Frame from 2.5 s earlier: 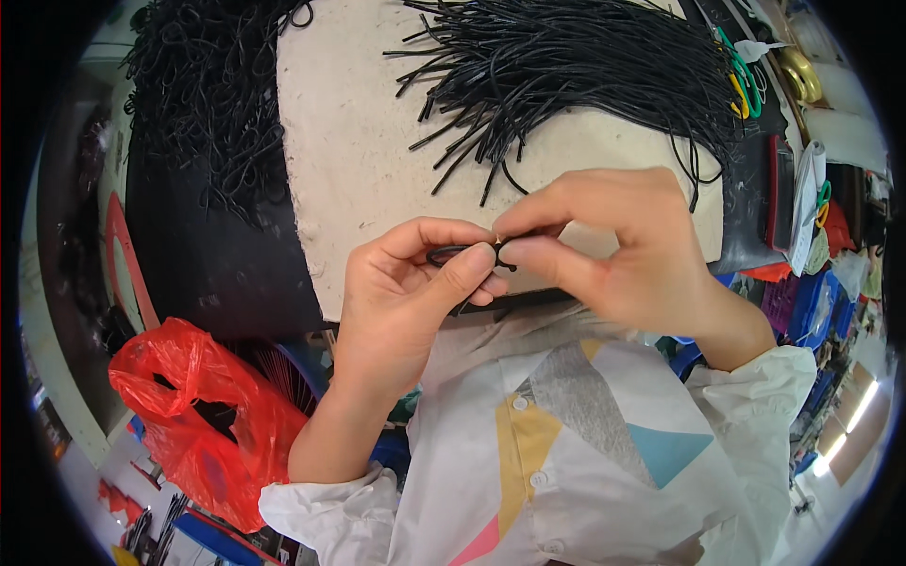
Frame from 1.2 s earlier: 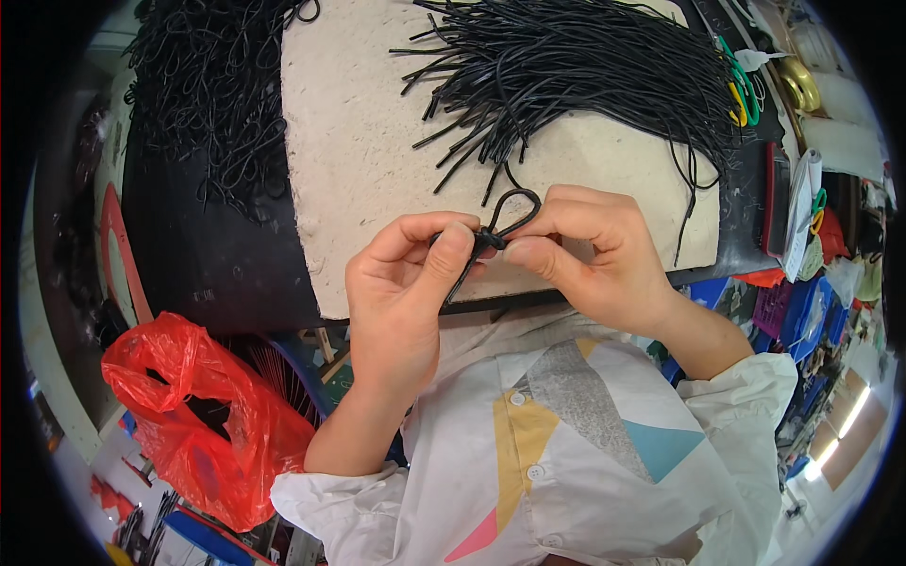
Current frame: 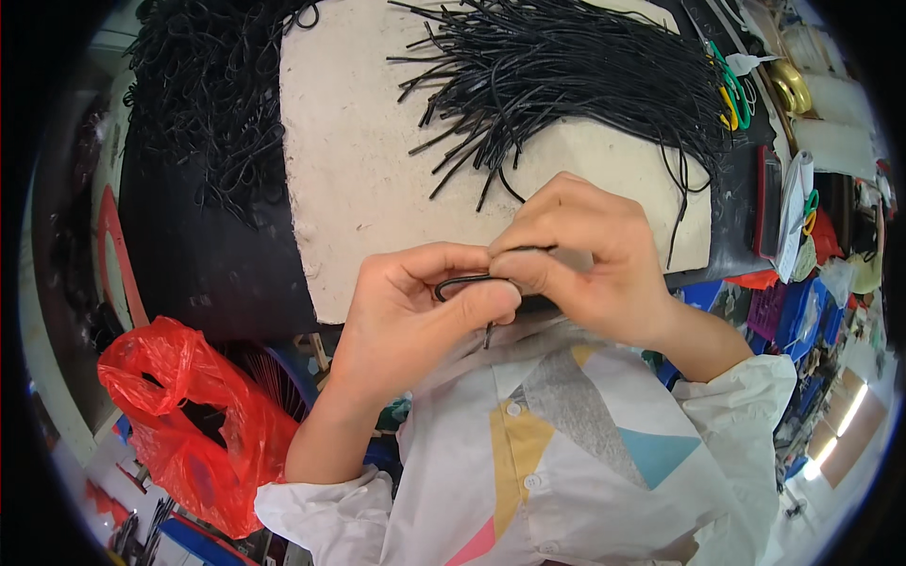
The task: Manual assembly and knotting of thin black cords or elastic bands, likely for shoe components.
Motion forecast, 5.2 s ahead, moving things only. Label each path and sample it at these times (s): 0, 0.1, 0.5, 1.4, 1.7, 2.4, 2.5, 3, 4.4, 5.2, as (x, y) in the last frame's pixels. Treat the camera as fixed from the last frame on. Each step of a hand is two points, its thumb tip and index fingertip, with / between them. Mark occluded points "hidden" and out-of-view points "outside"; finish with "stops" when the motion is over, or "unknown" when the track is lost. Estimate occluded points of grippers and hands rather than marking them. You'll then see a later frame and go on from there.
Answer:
thin black cord: (495, 275) (502, 285) (505, 262) (499, 244) (498, 242) (501, 252) (493, 264) hidden hidden hidden
thin black cord: hidden hidden hidden hidden hidden hidden hidden hidden (401, 34) (472, 158)
left hand: (500, 295)/(502, 273) (505, 298)/(508, 287) (492, 286)/(494, 255) (477, 283)/(487, 247) (472, 282)/(485, 250) (455, 258)/(458, 226) (469, 265)/(475, 239) (269, 136)/(261, 109) (386, 36)/(377, 32) (407, 189)/(404, 136)
right hand: (513, 253)/(512, 249) (514, 260)/(514, 261) (530, 228)/(518, 240) (510, 244)/(495, 234) (510, 238)/(496, 239) (528, 211)/(514, 220) (520, 228)/(511, 236) (562, 51)/(564, 37) (454, 65)/(437, 32) (566, 220)/(576, 189)

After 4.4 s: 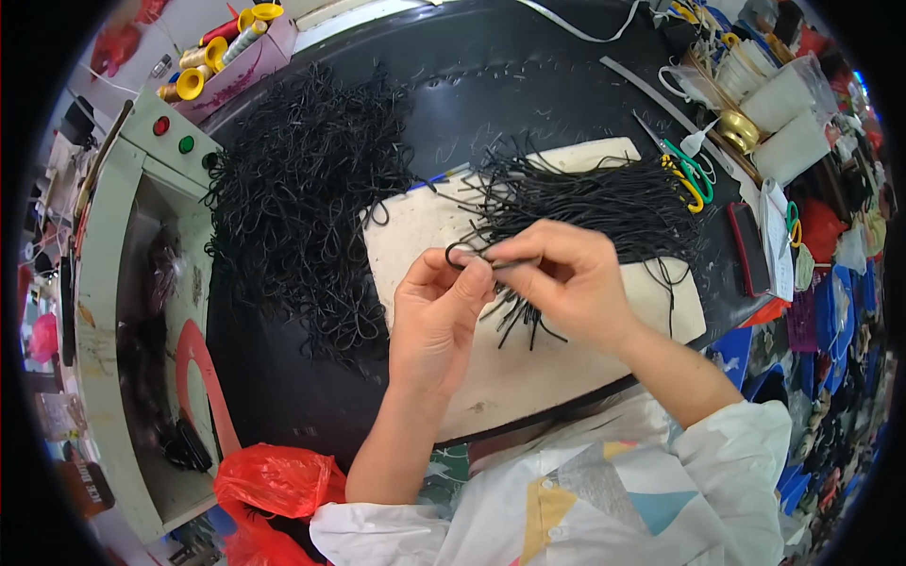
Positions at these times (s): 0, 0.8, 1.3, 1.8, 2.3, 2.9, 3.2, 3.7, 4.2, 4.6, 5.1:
thin black cord: (478, 258) (534, 331) (569, 359) (592, 402) (559, 357) (576, 381) (580, 398) (569, 374) (581, 375) (580, 384) (571, 379)
left hand: (473, 263)/(464, 257) (510, 352)/(504, 328) (561, 375)/(554, 353) (594, 409)/(588, 400) (552, 365)/(550, 354) (563, 385)/(561, 371) (567, 401)/(562, 385) (537, 375)/(543, 369) (559, 389)/(561, 381) (559, 381)/(562, 375) (557, 383)/(555, 371)
right hand: (510, 272)/(498, 254) (584, 347)/(585, 332) (586, 358)/(595, 341) (573, 365)/(548, 339) (589, 379)/(587, 376) (590, 365)/(577, 366) (597, 386)/(588, 383) (602, 378)/(602, 373) (596, 357)/(585, 351) (598, 369)/(592, 360) (595, 364)/(587, 354)

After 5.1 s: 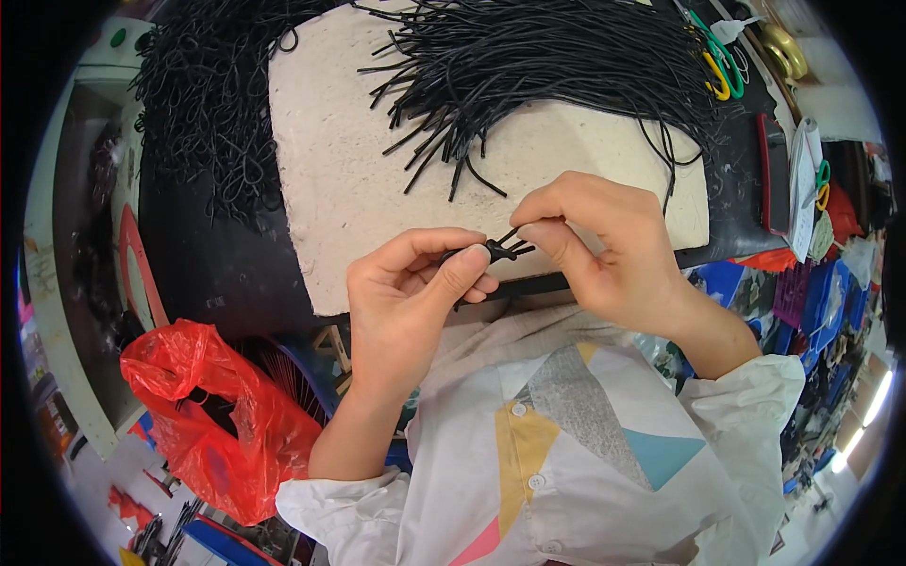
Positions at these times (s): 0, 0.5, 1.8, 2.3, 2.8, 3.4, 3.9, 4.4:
thin black cord: (495, 250) (486, 246) (495, 252) (498, 258) (511, 281) (497, 248) hidden hidden
left hand: (474, 253)/(477, 235) (461, 247)/(469, 230) (474, 266)/(469, 230) (485, 283)/(491, 247) (500, 291)/(507, 287) (471, 270)/(471, 231) (220, 190)/(206, 174) (418, 158)/(415, 122)
right hand: (536, 236)/(523, 215) (511, 256)/(506, 235) (521, 223)/(519, 233) (516, 228)/(514, 241) (512, 252)/(514, 274) (515, 224)/(506, 233) (552, 87)/(545, 74) (532, 135)/(523, 114)

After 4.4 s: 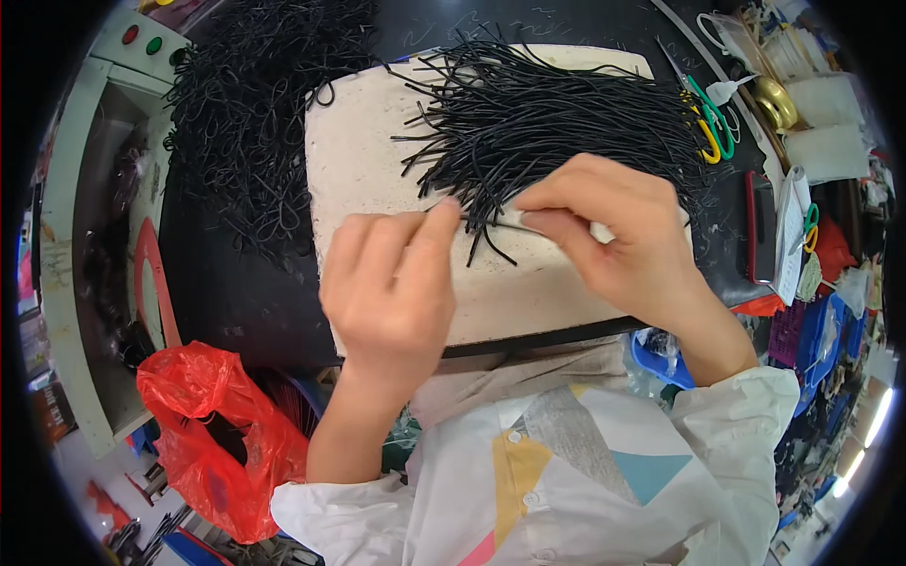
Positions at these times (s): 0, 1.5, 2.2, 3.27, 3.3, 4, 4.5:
thin black cord: (498, 224) (499, 293) (504, 281) (475, 277) (473, 277) (498, 307) (503, 312)
left hand: (447, 233)/(449, 206) (479, 311)/(479, 290) (479, 304)/(480, 282) (468, 286)/(465, 276) (466, 286)/(462, 276) (488, 319)/(486, 301) (483, 323)/(469, 303)
right hand: (542, 220)/(536, 203) (521, 284)/(506, 280) (530, 298)/(538, 283) (513, 326)/(508, 334) (510, 331)/(504, 338) (510, 297)/(501, 293) (528, 316)/(520, 307)

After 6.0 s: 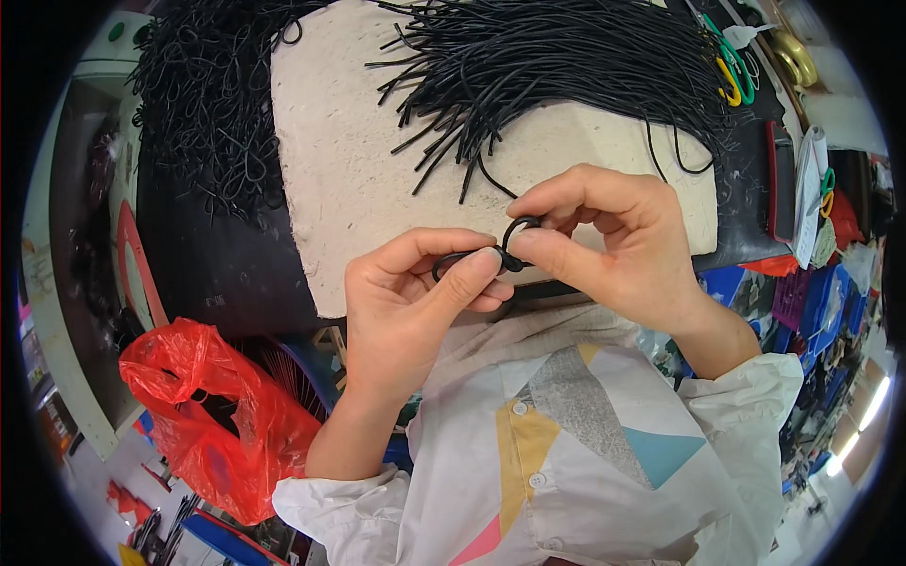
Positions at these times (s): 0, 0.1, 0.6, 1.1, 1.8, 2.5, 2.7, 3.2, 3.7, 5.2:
thin black cord: (508, 260) (507, 263) (490, 242) (475, 248) (461, 255) (489, 269) (500, 274) (503, 270) (506, 252) (496, 253)
left hand: (481, 257)/(485, 238) (482, 258)/(485, 240) (465, 244)/(467, 224) (447, 249)/(455, 230) (412, 234)/(431, 242) (465, 254)/(478, 243) (487, 276)/(493, 268) (481, 285)/(484, 257) (485, 281)/(492, 247) (472, 267)/(471, 234)
right hand: (530, 242)/(520, 214) (533, 243)/(518, 224) (520, 245)/(511, 229) (512, 253)/(506, 241) (512, 269)/(517, 264) (508, 248)/(496, 237) (510, 248)/(516, 240) (531, 255)/(531, 250) (510, 277)/(504, 247) (529, 215)/(515, 225)

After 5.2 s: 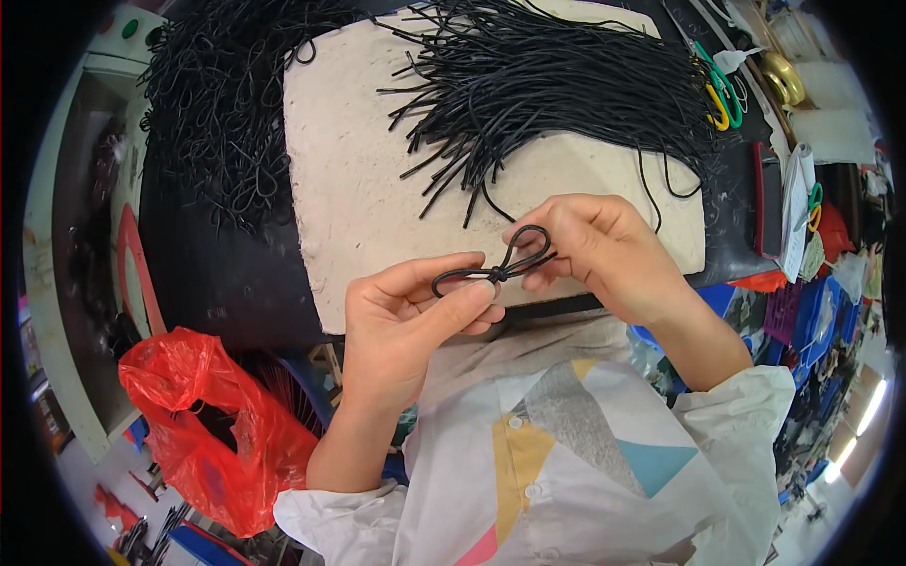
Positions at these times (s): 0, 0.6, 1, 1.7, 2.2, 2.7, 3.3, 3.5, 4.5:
thin black cord: (498, 273) (504, 276) (502, 282) (519, 305) (486, 272) (280, 160) hidden hidden hidden
thin black cord: hidden hidden hidden hidden hidden hidden hidden (490, 139) (498, 216)
left hand: (476, 286)/(475, 255) (485, 308)/(494, 283) (475, 296)/(493, 282) (507, 302)/(514, 306) (464, 261)/(482, 263) (277, 202)/(271, 180) (426, 117)/(430, 81) (424, 164)/(421, 122) (464, 241)/(460, 208)
right hand: (530, 238)/(516, 248) (508, 291)/(502, 274) (519, 276)/(509, 272) (521, 276)/(513, 297) (529, 253)/(520, 256) (564, 97)/(559, 87) (546, 94)/(550, 84) (558, 131)/(558, 124) (529, 208)/(518, 214)

